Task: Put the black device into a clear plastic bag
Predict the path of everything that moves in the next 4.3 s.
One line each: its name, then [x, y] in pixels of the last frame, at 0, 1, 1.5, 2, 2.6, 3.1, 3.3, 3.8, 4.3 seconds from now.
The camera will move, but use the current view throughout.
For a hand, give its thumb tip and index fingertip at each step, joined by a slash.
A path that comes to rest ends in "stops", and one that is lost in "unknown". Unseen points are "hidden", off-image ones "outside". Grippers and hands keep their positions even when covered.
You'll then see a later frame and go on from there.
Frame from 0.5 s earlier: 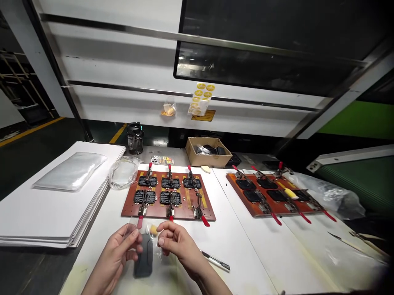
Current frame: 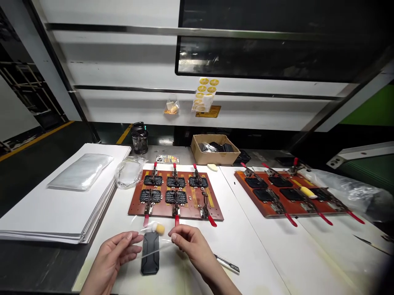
small clear plastic bag: [154, 243] [134, 270] [142, 282] [147, 265] [145, 255] [141, 268] [136, 274] [146, 248] [145, 253]
left hand: [132, 232]/[137, 234] [143, 238]/[144, 251] [147, 249]/[146, 265] [149, 239]/[145, 256] [143, 243]/[139, 239] [145, 241]/[147, 240] [146, 237]/[148, 248] [136, 242]/[135, 235] [140, 244]/[138, 249]
right hand: [171, 233]/[169, 237] [145, 261]/[148, 254] [150, 258]/[154, 263] [152, 251]/[158, 260] [153, 244]/[155, 246] [152, 250]/[151, 247] [151, 254]/[148, 252] [155, 246]/[155, 248] [154, 239]/[155, 254]

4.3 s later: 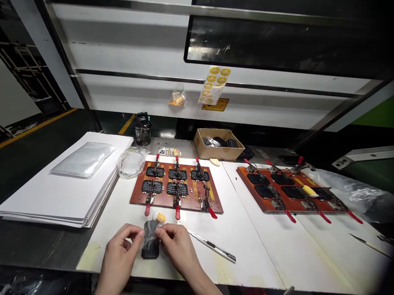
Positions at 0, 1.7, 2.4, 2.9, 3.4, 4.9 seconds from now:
small clear plastic bag: [148, 239] [121, 247] [117, 231] [119, 242] [86, 239] [133, 257]
flat black device: [151, 239] [151, 239] [151, 239] [151, 239] [151, 239] [138, 245]
small yellow and white roll: [159, 217] [159, 217] [159, 219] [169, 218] [120, 188] [125, 183]
left hand: [143, 231]/[141, 236] [110, 254]/[109, 258] [110, 239]/[107, 240] [107, 249]/[104, 248] [76, 252]/[78, 243] [131, 241]/[135, 237]
right hand: [157, 228]/[157, 241] [153, 252]/[146, 226] [156, 246]/[144, 219] [179, 233]/[168, 225] [121, 191]/[122, 187] [142, 249]/[143, 253]

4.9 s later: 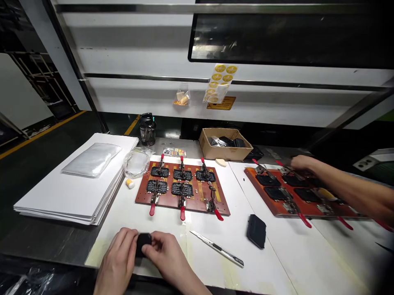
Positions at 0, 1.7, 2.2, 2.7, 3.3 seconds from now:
large white sheet: [79, 175] [79, 175] [79, 175] [79, 175] [68, 175]

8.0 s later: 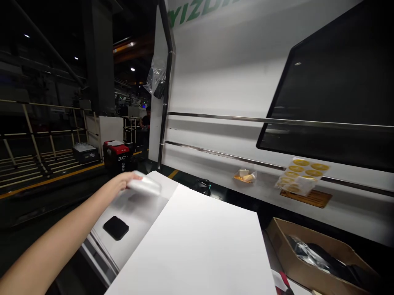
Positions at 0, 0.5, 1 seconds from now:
pack of clear plastic bags: [144, 186] [151, 181] [140, 212]
large white sheet: hidden [144, 200] [141, 213]
left hand: [142, 174]/[140, 176] [144, 171]/[144, 170] [136, 203]/[132, 207]

